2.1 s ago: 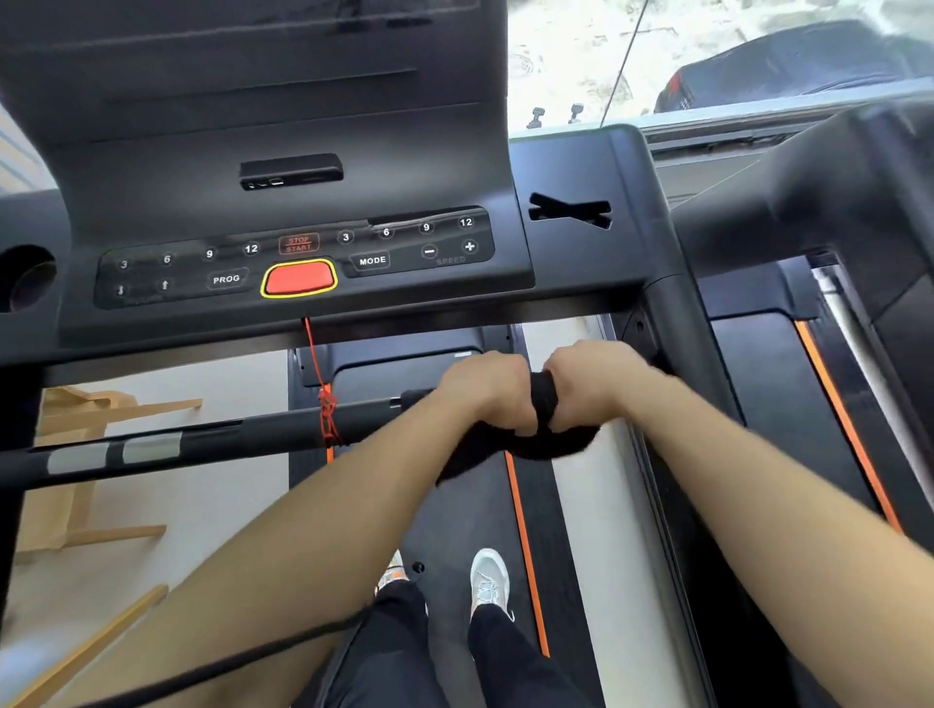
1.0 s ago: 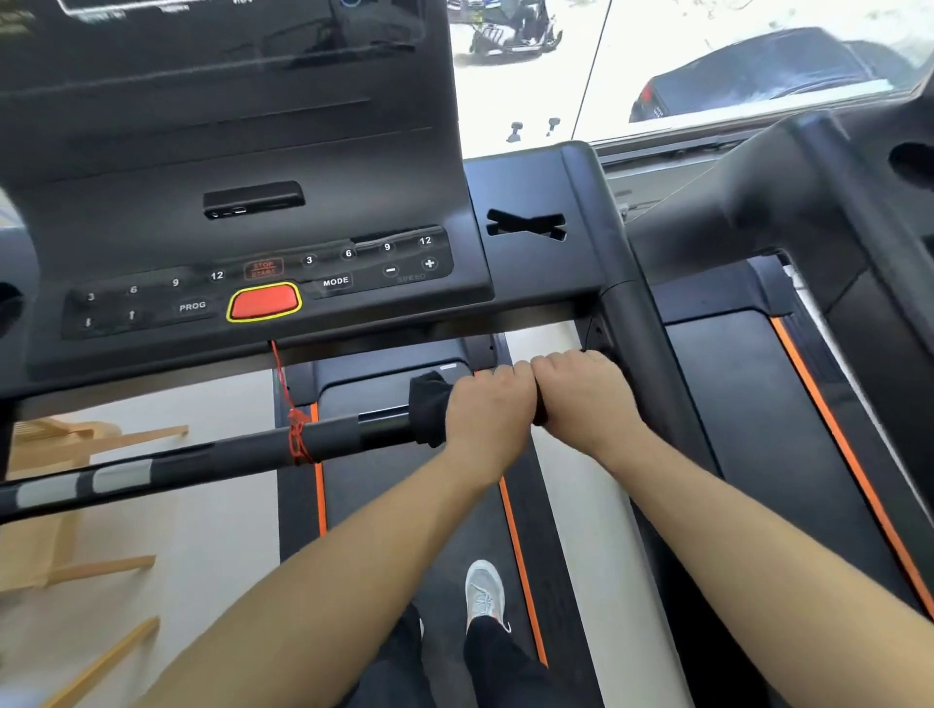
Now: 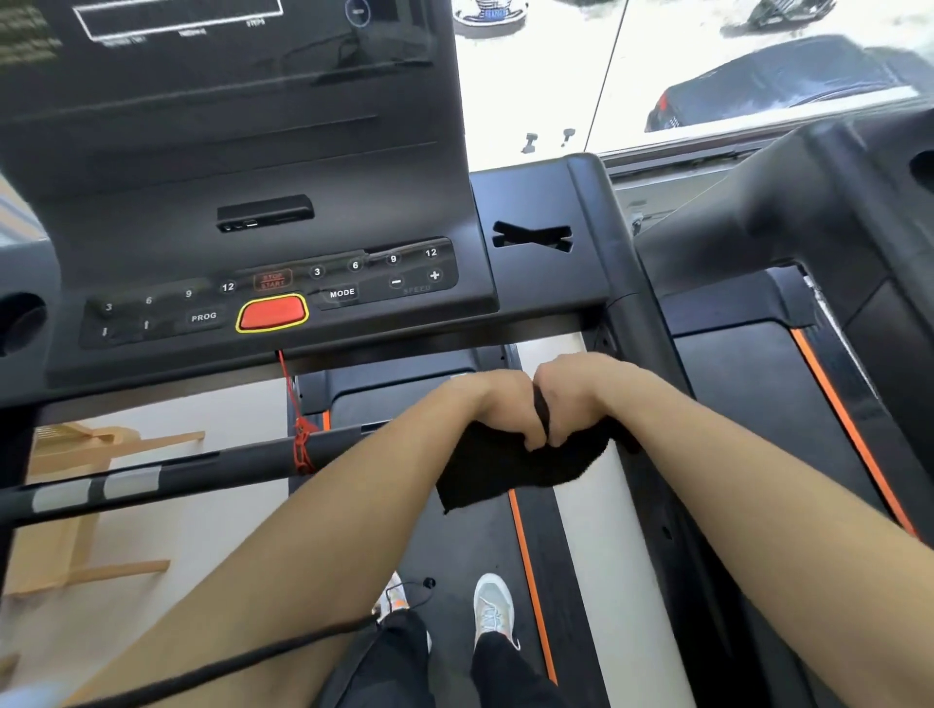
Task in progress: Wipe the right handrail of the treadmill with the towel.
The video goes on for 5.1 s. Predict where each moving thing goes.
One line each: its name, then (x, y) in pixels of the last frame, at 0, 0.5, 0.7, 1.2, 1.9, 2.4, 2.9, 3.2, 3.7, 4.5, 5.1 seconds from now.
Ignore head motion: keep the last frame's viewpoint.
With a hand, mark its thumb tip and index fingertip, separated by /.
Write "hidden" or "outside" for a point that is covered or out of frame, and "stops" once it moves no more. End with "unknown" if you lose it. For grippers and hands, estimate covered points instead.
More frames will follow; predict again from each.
black towel: (522, 454) (515, 434) (515, 419) (589, 255) (567, 210) (564, 218) (537, 226) (550, 237) (573, 238) (633, 356) (657, 385)
left hand: (538, 448)/(532, 429) (513, 418)/(509, 376) (498, 391)/(501, 380) (564, 177)/(554, 152) (575, 134)/(560, 166) (568, 144)/(556, 171) (579, 219)/(571, 182) (598, 223)/(590, 183) (638, 232)/(633, 222) (631, 333)/(614, 318) (646, 372)/(601, 360)
right hand: (550, 440)/(550, 418) (561, 428)/(543, 380) (541, 399)/(535, 359) (614, 189)/(636, 172) (584, 145)/(564, 162) (587, 141)/(576, 165) (593, 213)/(620, 182) (615, 211)/(610, 202) (643, 232)/(614, 241) (653, 311)/(655, 289) (694, 387)/(673, 406)

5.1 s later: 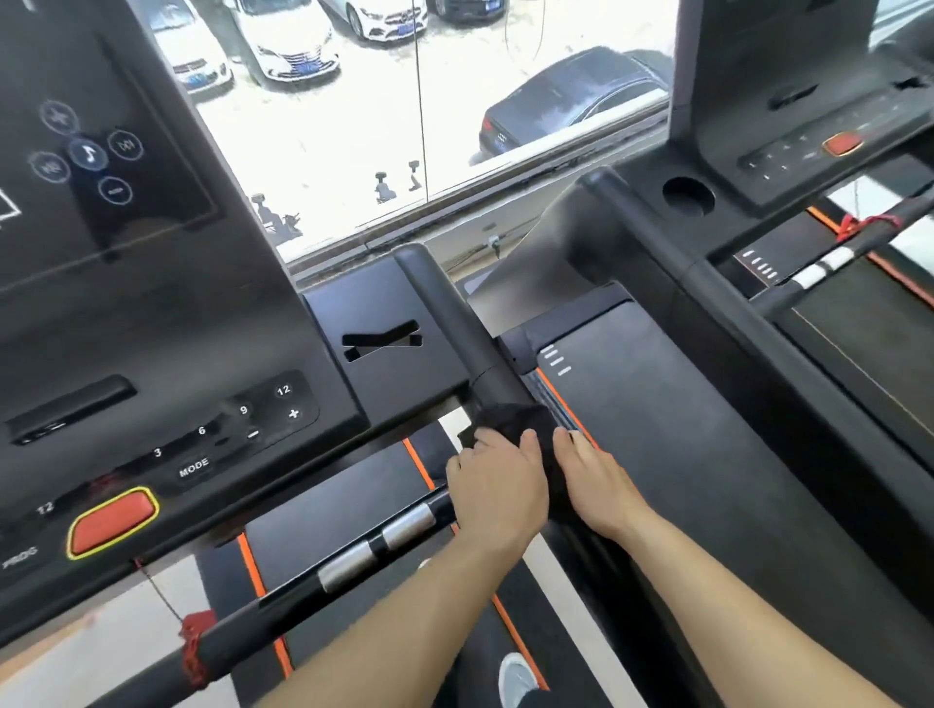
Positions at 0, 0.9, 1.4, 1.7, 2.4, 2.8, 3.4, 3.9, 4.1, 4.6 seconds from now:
black towel: (534, 445) (581, 521) (606, 556) (580, 512) (635, 617) (648, 626) outside outside outside outside
left hand: (520, 440)/(482, 434) (597, 528)/(548, 518) (639, 564)/(562, 545) (594, 489)/(537, 486) (653, 638)/(594, 596) (653, 633)/(595, 595) outside outside outside outside
right hand: (563, 438)/(553, 460) (599, 497)/(583, 513) (622, 526)/(594, 533) (599, 482)/(567, 483) (664, 595)/(657, 598) (677, 616)/(649, 598) outside outside outside outside

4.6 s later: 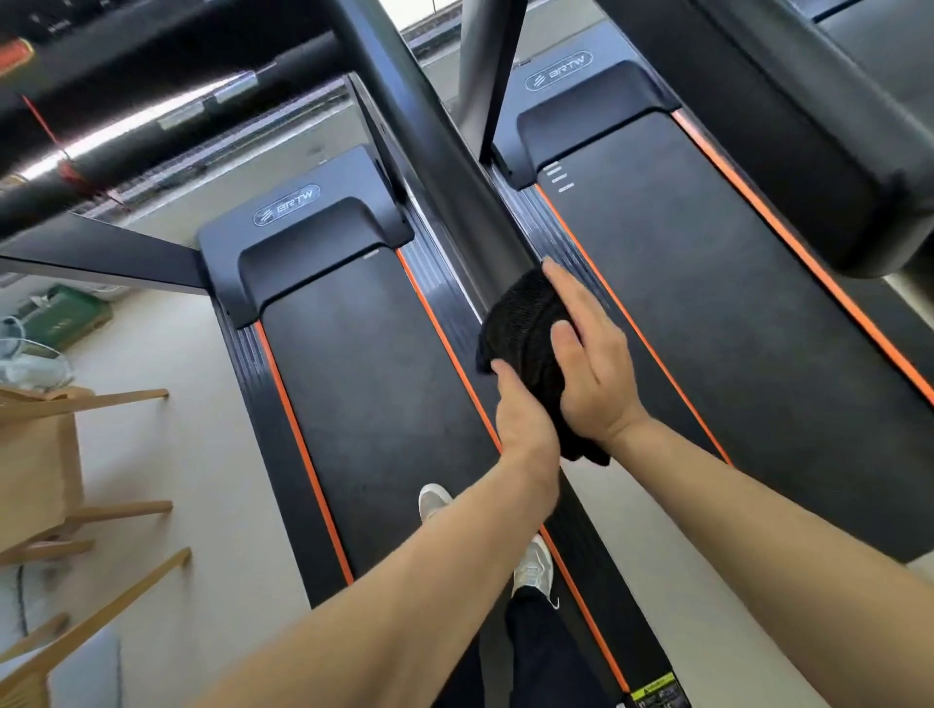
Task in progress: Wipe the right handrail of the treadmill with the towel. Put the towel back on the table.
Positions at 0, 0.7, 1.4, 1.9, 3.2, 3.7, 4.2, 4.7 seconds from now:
black towel: (536, 358) (546, 361) (255, 498) outside outside outside outside outside
left hand: (496, 351)/(539, 357) (507, 312)/(498, 324) (219, 409)/(219, 401) outside outside outside outside outside
right hand: (563, 317)/(552, 272) (582, 370)/(586, 339) (231, 502)/(265, 542) outside outside outside outside outside

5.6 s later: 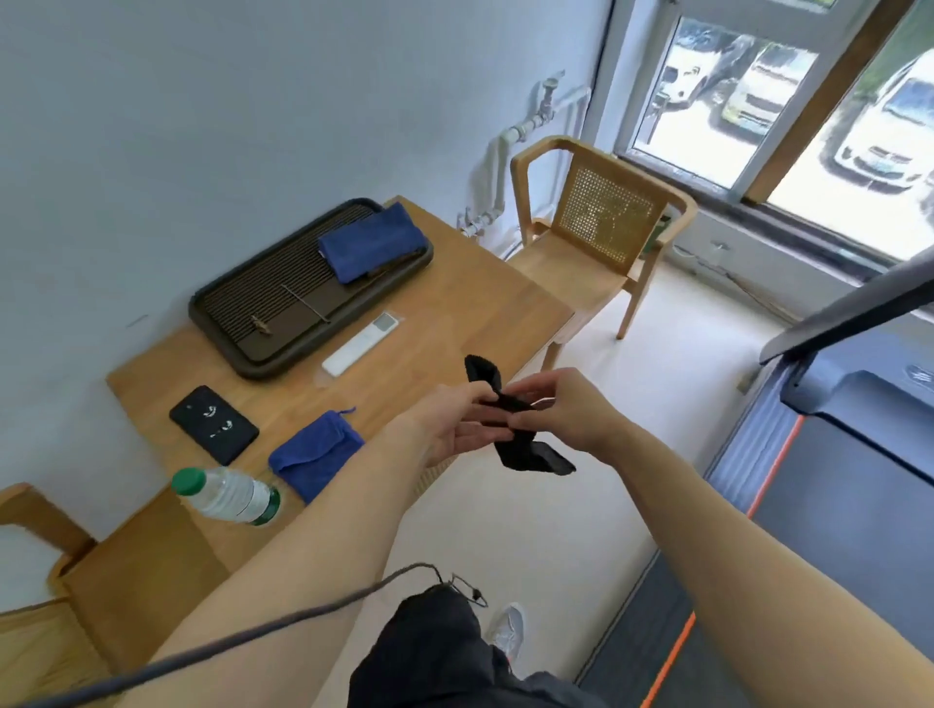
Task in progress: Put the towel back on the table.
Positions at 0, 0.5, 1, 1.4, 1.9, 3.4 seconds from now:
black towel: (515, 428) (437, 361) (374, 344) (401, 384) (395, 382) (391, 381)
left hand: (494, 395)/(501, 404) (373, 335)/(380, 332) (361, 397)/(350, 387) (409, 432)/(399, 428) (354, 397)/(343, 393) (362, 402)/(348, 392)
right hand: (505, 420)/(500, 399) (432, 308)/(418, 314) (419, 349)/(409, 351) (442, 381)/(431, 387) (408, 352)/(395, 339) (401, 358)/(391, 344)

